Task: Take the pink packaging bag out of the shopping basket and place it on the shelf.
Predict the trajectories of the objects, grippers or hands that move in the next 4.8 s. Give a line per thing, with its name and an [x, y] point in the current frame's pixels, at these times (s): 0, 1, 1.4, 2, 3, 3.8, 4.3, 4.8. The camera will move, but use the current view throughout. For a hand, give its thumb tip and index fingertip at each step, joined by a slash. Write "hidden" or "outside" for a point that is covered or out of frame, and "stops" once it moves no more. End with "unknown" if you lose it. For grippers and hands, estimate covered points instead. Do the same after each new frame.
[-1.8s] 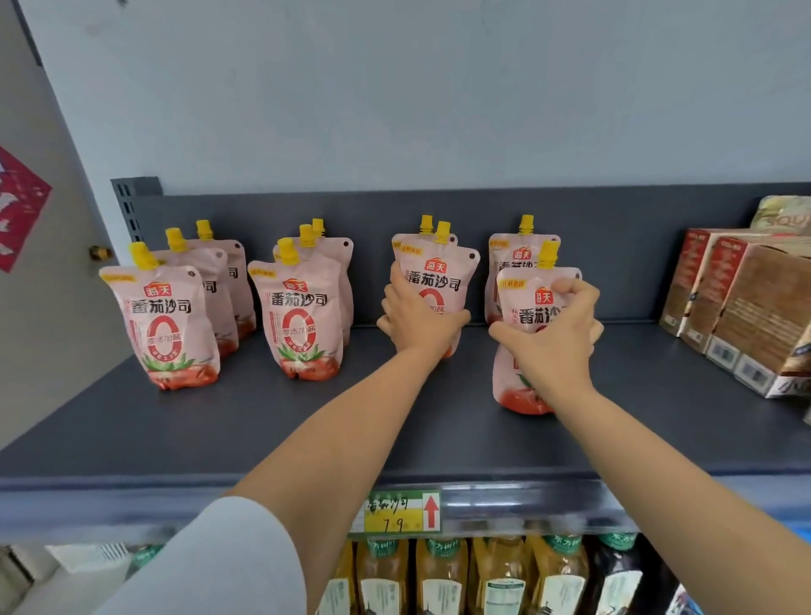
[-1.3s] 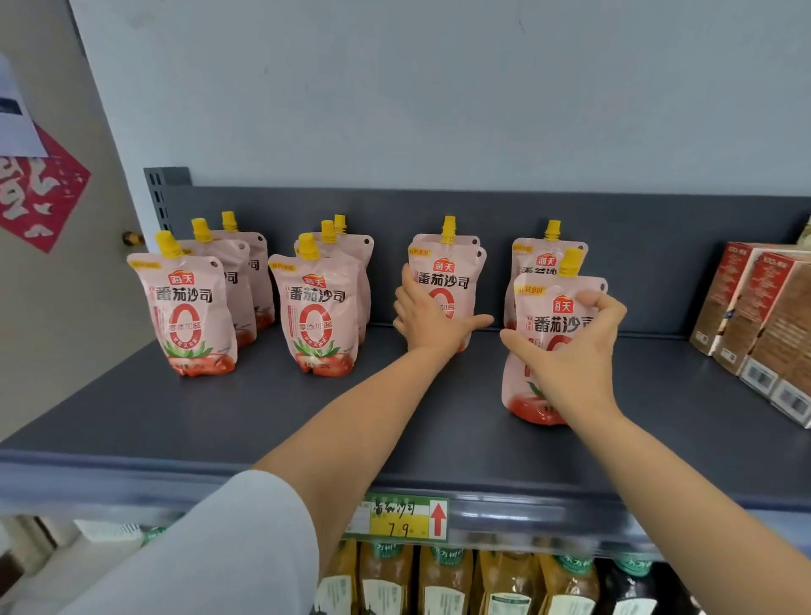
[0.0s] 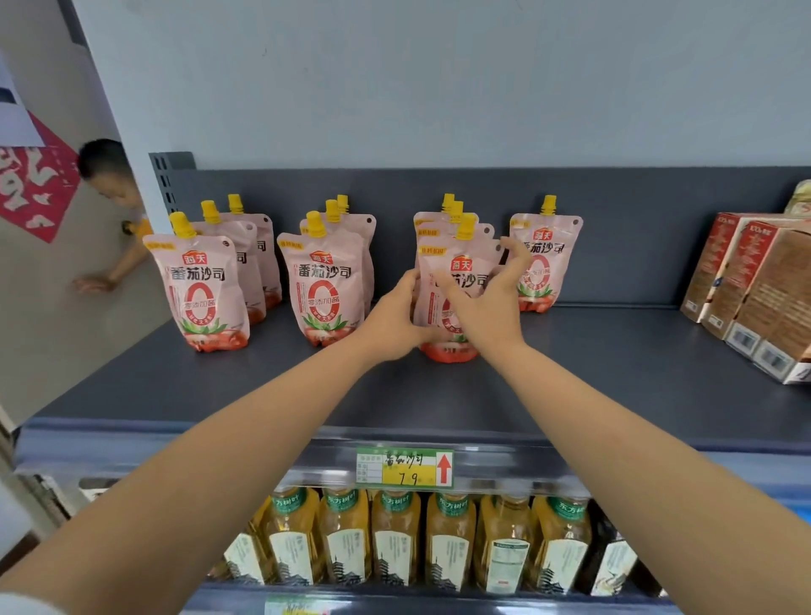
left hand: [452, 335]/[435, 273] [448, 326]/[437, 275] [448, 322]/[435, 274] [464, 315]/[434, 269] [495, 403]/[439, 285] outside outside outside
right hand: [435, 272]/[495, 237] [476, 285]/[479, 288] [484, 279]/[483, 285] [474, 273]/[475, 281] [558, 362]/[592, 322] outside outside outside

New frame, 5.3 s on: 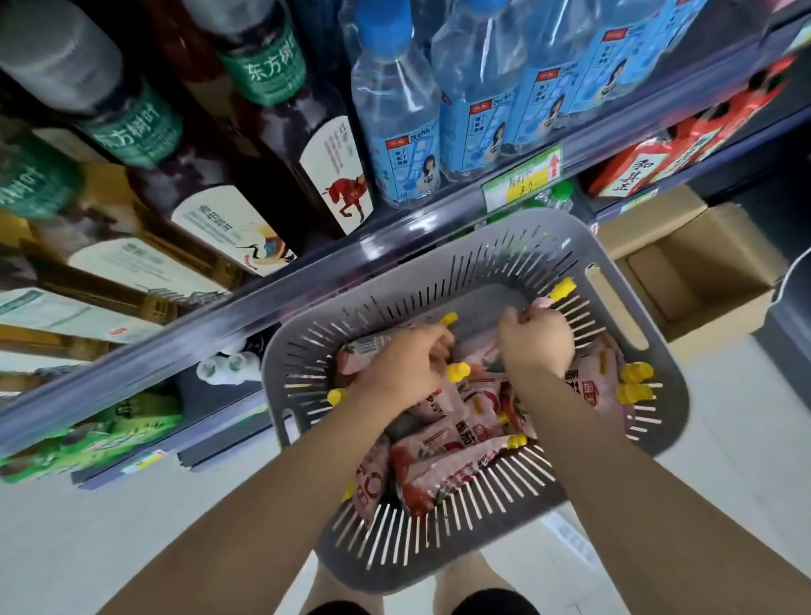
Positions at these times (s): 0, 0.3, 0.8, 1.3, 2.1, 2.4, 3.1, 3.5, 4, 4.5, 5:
pink ketchup pouch: [424, 391] [444, 390] [449, 405] [453, 407] outside hidden hidden hidden hidden hidden hidden
pink ketchup pouch: [507, 336] [530, 337] [495, 332] [504, 314] [399, 310] hidden hidden hidden hidden hidden hidden
left hand: [430, 371]/[452, 343] [447, 390]/[458, 331] [434, 419]/[468, 342] [452, 440]/[479, 342] outside unknown
right hand: [518, 308]/[515, 332] [521, 321]/[532, 350] [461, 341]/[499, 320] [470, 338]/[516, 317] [204, 403]/[500, 290] unknown

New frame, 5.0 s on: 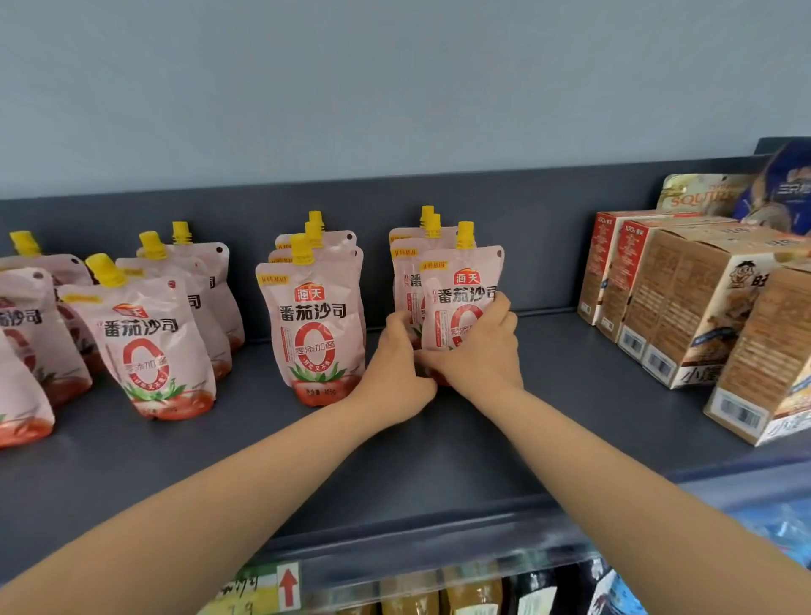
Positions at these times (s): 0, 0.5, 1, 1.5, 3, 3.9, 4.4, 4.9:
pink ketchup pouch: [459, 308] [442, 307] [444, 309] [437, 317] stops
left hand: [433, 380]/[415, 313] [451, 371]/[424, 318] [447, 380]/[417, 326] [468, 440]/[405, 357] outside outside outside outside
right hand: [414, 348]/[486, 293] [409, 348]/[465, 294] [425, 353]/[494, 298] [612, 497]/[720, 424] outside outside outside outside

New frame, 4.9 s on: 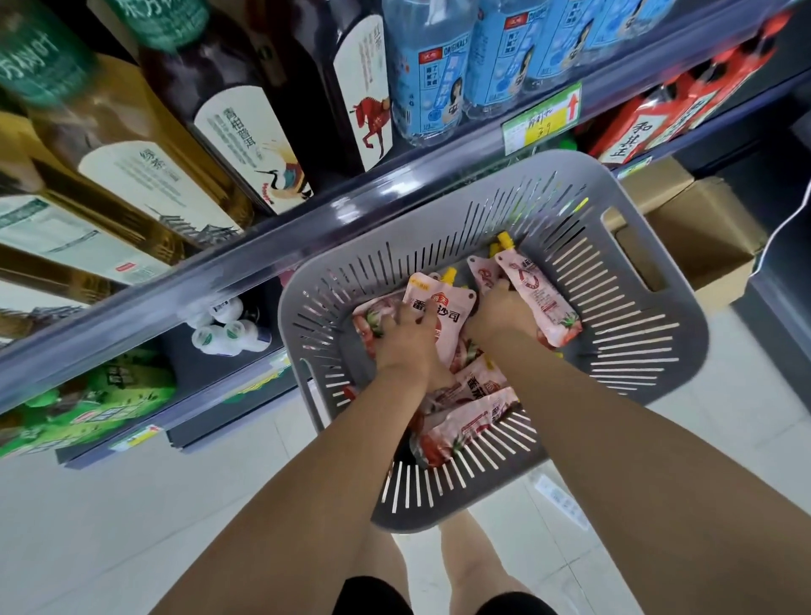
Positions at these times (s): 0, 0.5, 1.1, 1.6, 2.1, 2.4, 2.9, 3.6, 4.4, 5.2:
pink ketchup pouch: [433, 323] [431, 325] [427, 327] [412, 331] [431, 308] [348, 382] hidden hidden hidden hidden
pink ketchup pouch: [489, 289] [499, 308] [493, 324] [483, 323] [548, 266] [799, 196] hidden hidden hidden hidden
left hand: [450, 376]/[431, 295] [454, 378]/[426, 295] [457, 364]/[390, 295] [439, 373]/[372, 308] [468, 369]/[393, 272] [447, 481]/[311, 271] unknown
right hand: [475, 313]/[503, 290] [490, 311]/[505, 298] [460, 355]/[523, 303] [456, 360]/[519, 304] [475, 302]/[550, 293] [566, 269]/[712, 224] unknown

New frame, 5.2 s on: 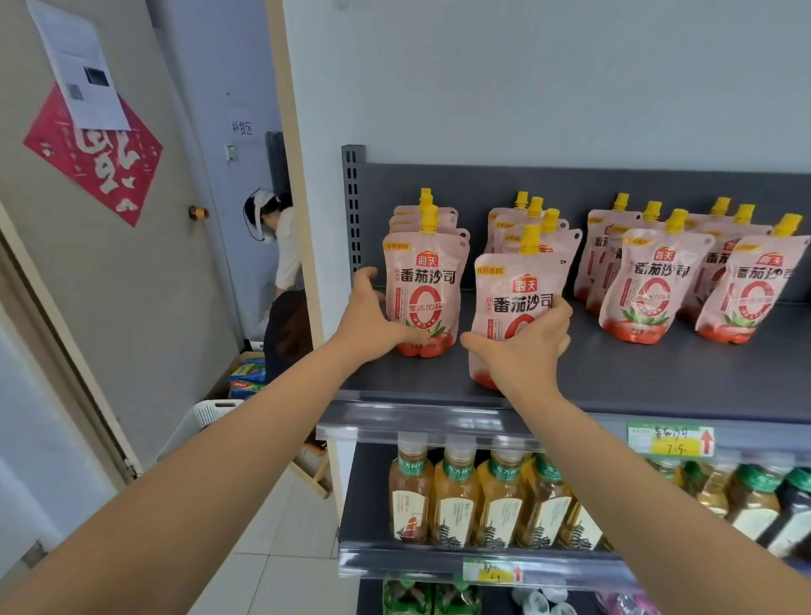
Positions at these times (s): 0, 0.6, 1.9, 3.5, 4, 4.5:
pink ketchup pouch: [423, 289] [420, 241] stops
pink ketchup pouch: [517, 316] [421, 323] hidden hidden hidden hidden
left hand: [430, 332]/[377, 269] [433, 385]/[389, 265] outside outside outside outside
right hand: [463, 332]/[544, 293] [387, 330]/[465, 289] outside outside outside outside

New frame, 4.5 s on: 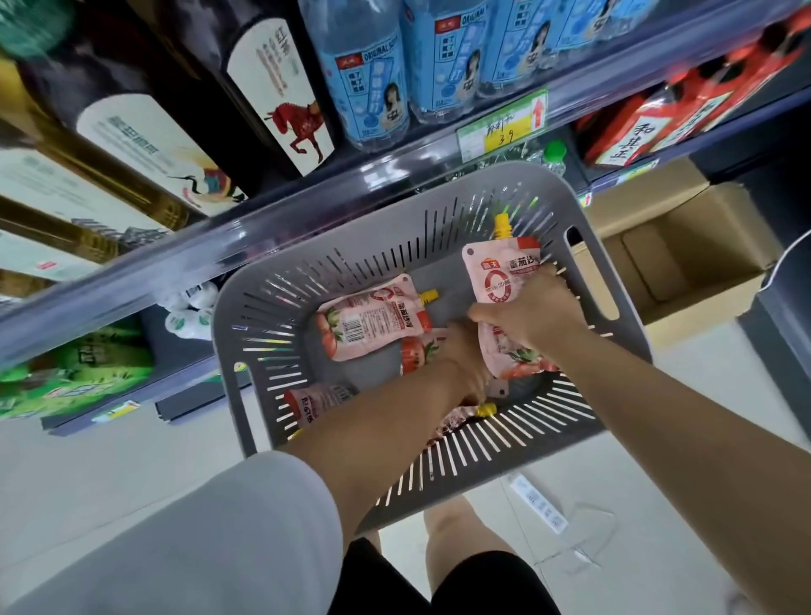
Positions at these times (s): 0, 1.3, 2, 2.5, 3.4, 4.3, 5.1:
pink ketchup pouch: [450, 361] [372, 330] [377, 331] [205, 393] hidden hidden hidden
pink ketchup pouch: [511, 304] [501, 307] [523, 318] [449, 386] hidden hidden hidden
left hand: [482, 380]/[479, 332] [416, 321]/[323, 292] [423, 349]/[337, 292] [270, 498]/[44, 325] unknown
right hand: [470, 309]/[533, 273] [460, 311]/[495, 299] [479, 327]/[550, 294] [350, 404]/[551, 304] unknown

